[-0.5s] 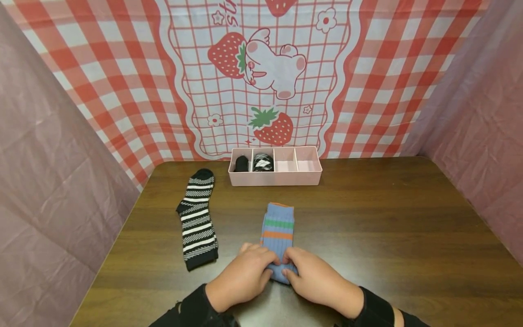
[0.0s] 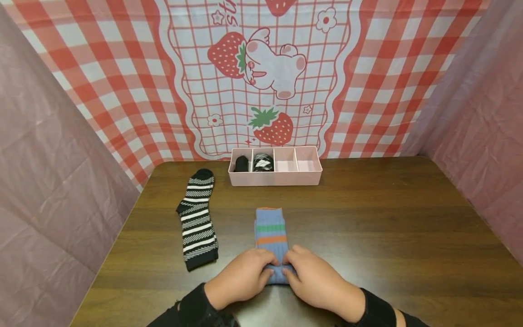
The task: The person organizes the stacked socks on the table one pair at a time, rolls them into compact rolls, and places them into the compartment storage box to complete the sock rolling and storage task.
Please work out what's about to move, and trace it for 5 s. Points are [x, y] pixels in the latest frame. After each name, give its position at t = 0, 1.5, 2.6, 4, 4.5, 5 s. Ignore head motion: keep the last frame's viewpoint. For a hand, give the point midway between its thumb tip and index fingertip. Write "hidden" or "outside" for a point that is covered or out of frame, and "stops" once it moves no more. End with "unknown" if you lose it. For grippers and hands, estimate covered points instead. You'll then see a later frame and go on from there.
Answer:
blue socks with green and orange stripes: [272, 246] [279, 249] [275, 258] [280, 261] [277, 273] [279, 271]
right hand: [286, 269] [286, 269] [284, 276] [285, 266] [288, 284] [286, 281]

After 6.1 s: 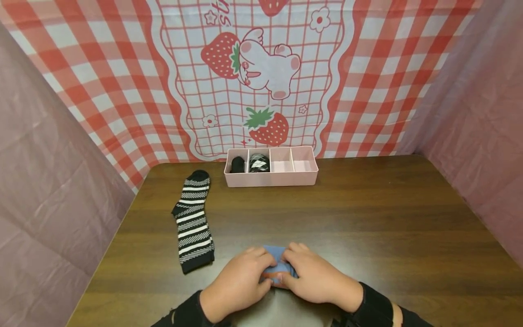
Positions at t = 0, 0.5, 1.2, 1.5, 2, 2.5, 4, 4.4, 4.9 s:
blue socks with green and orange stripes: [279, 267] [278, 268] [275, 275] [276, 272] [276, 271] [276, 272] [287, 266] stops
left hand: [279, 273] [277, 264] [277, 263] [279, 267] [281, 271] [280, 267] [284, 278] [281, 274] [251, 208]
right hand: [283, 271] [281, 265] [280, 277] [280, 273] [280, 272] [278, 267] [287, 263] [290, 257] [291, 257]

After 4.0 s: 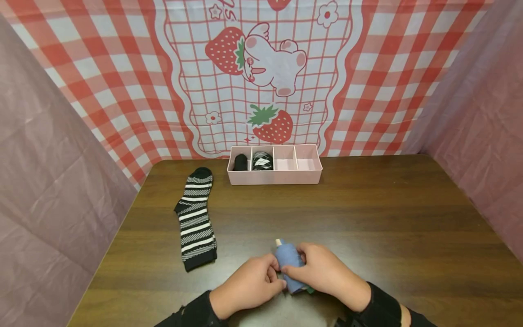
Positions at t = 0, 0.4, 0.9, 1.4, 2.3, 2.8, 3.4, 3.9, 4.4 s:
blue socks with green and orange stripes: [291, 266] [292, 265] [293, 266] [293, 265] [292, 266] [293, 265] [296, 231] [288, 164] [282, 146]
left hand: [287, 277] [285, 274] [254, 206] [240, 153] stops
right hand: [291, 263] [294, 256] [295, 257] [294, 257] [294, 258] [295, 258] [298, 225] [293, 166] [286, 141]

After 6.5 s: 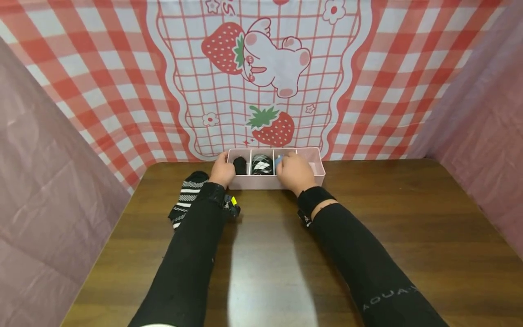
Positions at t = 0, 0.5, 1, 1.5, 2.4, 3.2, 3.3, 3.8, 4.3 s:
black and white striped socks: [181, 209] [181, 209] [181, 209] [191, 229] [201, 240] [234, 250] [240, 251] [259, 252] [270, 253]
left hand: [235, 157] [239, 151] [214, 181] [205, 194] [208, 213] [242, 222] [248, 223] [266, 225] [276, 223]
right hand: [287, 167] [273, 164] [214, 228] [207, 258] [218, 277] [246, 289] [253, 289] [272, 291] [283, 292]

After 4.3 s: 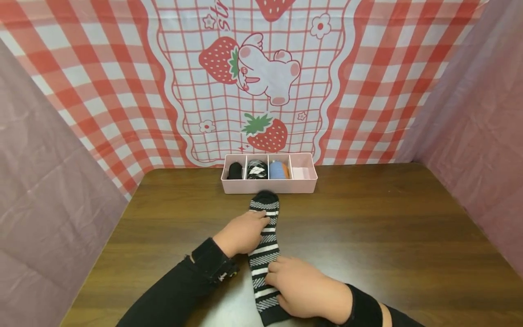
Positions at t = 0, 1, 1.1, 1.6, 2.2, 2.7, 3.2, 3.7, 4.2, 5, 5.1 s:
left hand: [271, 225] [273, 298] [274, 302] [273, 306] [272, 309] [271, 309] [271, 303] [272, 295] [267, 286] [272, 295] [273, 294]
right hand: [277, 290] [276, 293] [277, 294] [282, 302] [289, 305] [287, 302] [285, 300] [287, 301] [279, 287] stops

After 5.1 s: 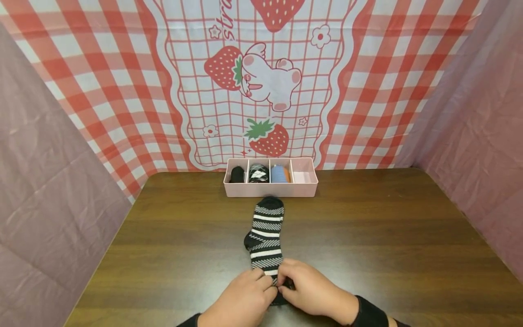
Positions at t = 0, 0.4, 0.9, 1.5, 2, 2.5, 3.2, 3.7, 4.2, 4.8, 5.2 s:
left hand: [275, 295] [272, 294] [273, 286] [270, 289] [270, 294] [270, 300] [270, 292] [268, 282] stops

